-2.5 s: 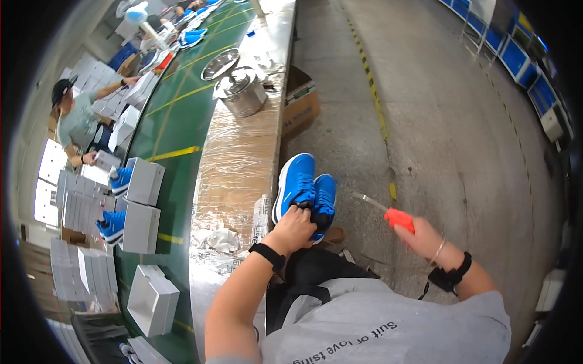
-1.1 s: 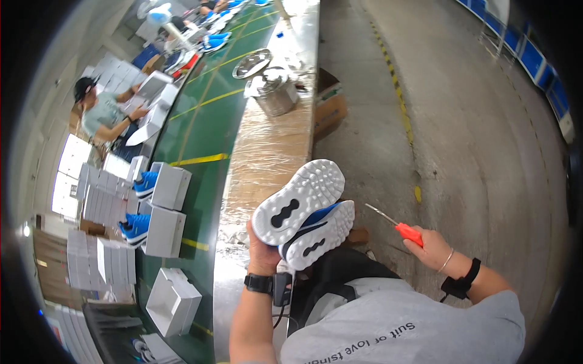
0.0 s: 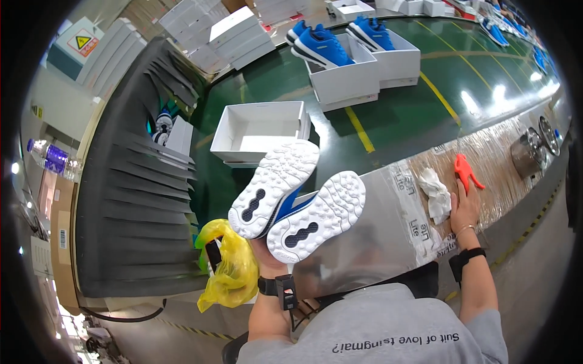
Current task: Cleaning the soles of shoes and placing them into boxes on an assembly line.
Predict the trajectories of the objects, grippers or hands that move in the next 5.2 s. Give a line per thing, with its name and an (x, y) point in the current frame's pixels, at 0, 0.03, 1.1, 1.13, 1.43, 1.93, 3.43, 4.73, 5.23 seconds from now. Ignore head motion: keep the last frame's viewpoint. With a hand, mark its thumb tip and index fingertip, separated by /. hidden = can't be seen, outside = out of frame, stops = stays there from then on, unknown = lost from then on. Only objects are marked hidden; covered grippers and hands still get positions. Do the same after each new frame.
pair of blue sneakers: (296, 204) (296, 204) (247, 142) (250, 140) (257, 129) (202, 126) stops
pair of blue sneakers: (319, 46) (319, 46) (319, 46) (319, 46) (319, 46) (319, 46) (319, 46) (290, 93) (309, 125)
open white shoebox: (261, 133) (261, 133) (261, 133) (261, 133) (261, 133) (246, 143) (207, 138) stops
open white shoebox: (343, 77) (343, 77) (343, 77) (343, 77) (343, 77) (343, 77) (309, 86) (290, 115) (290, 115)
left hand: (249, 217)/(270, 199) (250, 216)/(271, 198) (267, 118)/(249, 128) (274, 120)/(253, 130) (277, 105)/(255, 117) (290, 169)/(292, 160) (295, 98)/(284, 94) (275, 79)/(273, 79) (270, 122)/(264, 115)
right hand: (454, 195)/(460, 179) (455, 196)/(460, 180) (455, 201)/(461, 184) (455, 201)/(461, 184) (455, 201)/(461, 185) (460, 203)/(465, 186) (453, 209)/(459, 193) (453, 209)/(459, 193) (447, 197)/(455, 180)

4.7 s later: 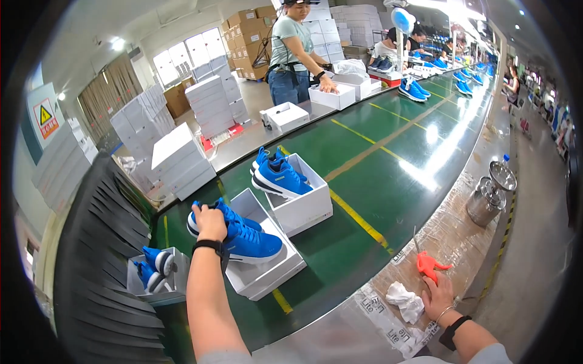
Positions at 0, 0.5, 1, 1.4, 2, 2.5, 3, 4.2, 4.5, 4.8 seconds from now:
pair of blue sneakers: (235, 235) (270, 295) (359, 348) (348, 346) (344, 338) (376, 337) (379, 333) (375, 318) (392, 316) (380, 316)
white wiping cloth: (404, 301) (404, 301) (413, 295) (505, 177) (490, 175) (512, 167) (441, 300) (420, 295) (387, 351) (424, 343)
left hand: (217, 223)/(216, 222) (223, 288)/(216, 281) outside/(312, 350) outside outside/(319, 363) outside (328, 341)/(344, 335) (335, 331)/(346, 326) (344, 334)/(361, 327) (338, 321)/(354, 315)
right hand: (424, 295)/(426, 279) (415, 290)/(418, 274) (410, 302)/(407, 289) (500, 187)/(502, 171) (495, 179)/(491, 170) (508, 166)/(509, 157) (435, 307)/(435, 296) (421, 301)/(417, 292) (397, 360)/(386, 361) (434, 350)/(423, 351)

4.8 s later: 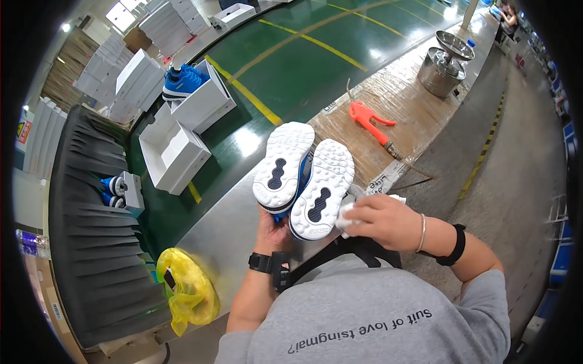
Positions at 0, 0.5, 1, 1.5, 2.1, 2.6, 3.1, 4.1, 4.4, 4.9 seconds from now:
pair of blue sneakers: (303, 179) (305, 185) (313, 190) (317, 186) (264, 162) (119, 147) (149, 137) (138, 150) stops
pair of blue sneakers: (184, 83) (184, 83) (184, 83) (184, 83) (184, 83) (184, 83) (184, 83) (184, 83) (184, 83) (184, 103)
white wiping cloth: (346, 217) (338, 153) (293, 143) (311, 124) (320, 132) (357, 155) (351, 156) (345, 152) (343, 152) (341, 159)
open white shoebox: (173, 152) (173, 152) (173, 152) (173, 152) (173, 152) (173, 152) (173, 152) (173, 152) (151, 159) (150, 173)
left hand: (265, 188)/(286, 184) (266, 196)/(286, 193) (273, 200)/(292, 195) (281, 203)/(292, 200) (228, 169)/(247, 165) (109, 141)/(116, 143) (140, 125)/(136, 133) (169, 170)/(185, 175) (155, 169)/(168, 172) (176, 105)/(177, 94)
right hand: (368, 234)/(349, 230) (349, 165)/(335, 151) (311, 157)/(295, 149) (316, 128)/(306, 126) (330, 145)/(318, 129) (362, 162)/(356, 151) (354, 163)/(349, 152) (349, 160)/(343, 149) (346, 162)/(340, 151) (348, 165)/(341, 154)

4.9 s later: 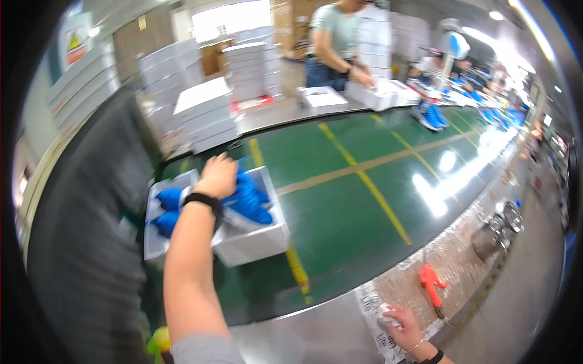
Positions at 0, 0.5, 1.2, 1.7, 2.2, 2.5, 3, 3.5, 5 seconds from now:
pair of blue sneakers: (244, 197) (225, 189) (358, 316) (367, 328) (362, 331) (361, 332) (359, 331) (365, 323) (369, 324)
white wiping cloth: (386, 317) (379, 315) (419, 332) (421, 339) (387, 344) (396, 301) (403, 318) (363, 358) (398, 281)
left hand: (228, 184)/(232, 169) (202, 184)/(201, 176) (336, 330)/(329, 318) (346, 353)/(334, 338) (322, 327)/(345, 326) (328, 333)/(346, 332) (328, 331)/(345, 327) (322, 334)/(336, 329) (341, 319)/(352, 315)
right hand: (390, 323)/(389, 313) (376, 325)/(375, 316) (416, 341)/(419, 331) (418, 344)/(421, 334) (387, 359)/(385, 354) (396, 309)/(394, 301) (402, 330)/(399, 324) outside/(368, 362) (402, 286)/(397, 279)

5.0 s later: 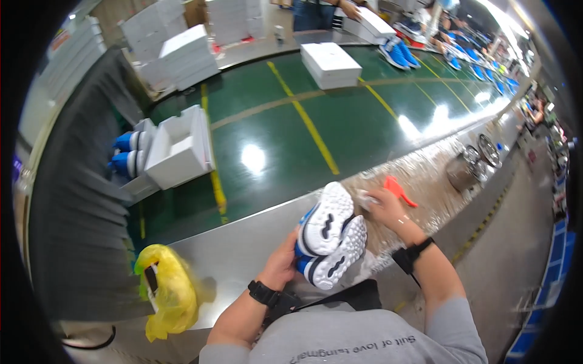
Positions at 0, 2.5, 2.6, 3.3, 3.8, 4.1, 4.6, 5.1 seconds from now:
white wiping cloth: (365, 198) (358, 223) (358, 223) (360, 223) (360, 223) (360, 224) (360, 224) hidden
left hand: (298, 225)/(313, 226) (297, 282)/(290, 261) (297, 283)/(290, 261) (297, 284)/(292, 261) (300, 287)/(295, 263) stops
right hand: (370, 204)/(365, 196) (355, 239)/(366, 220) stops

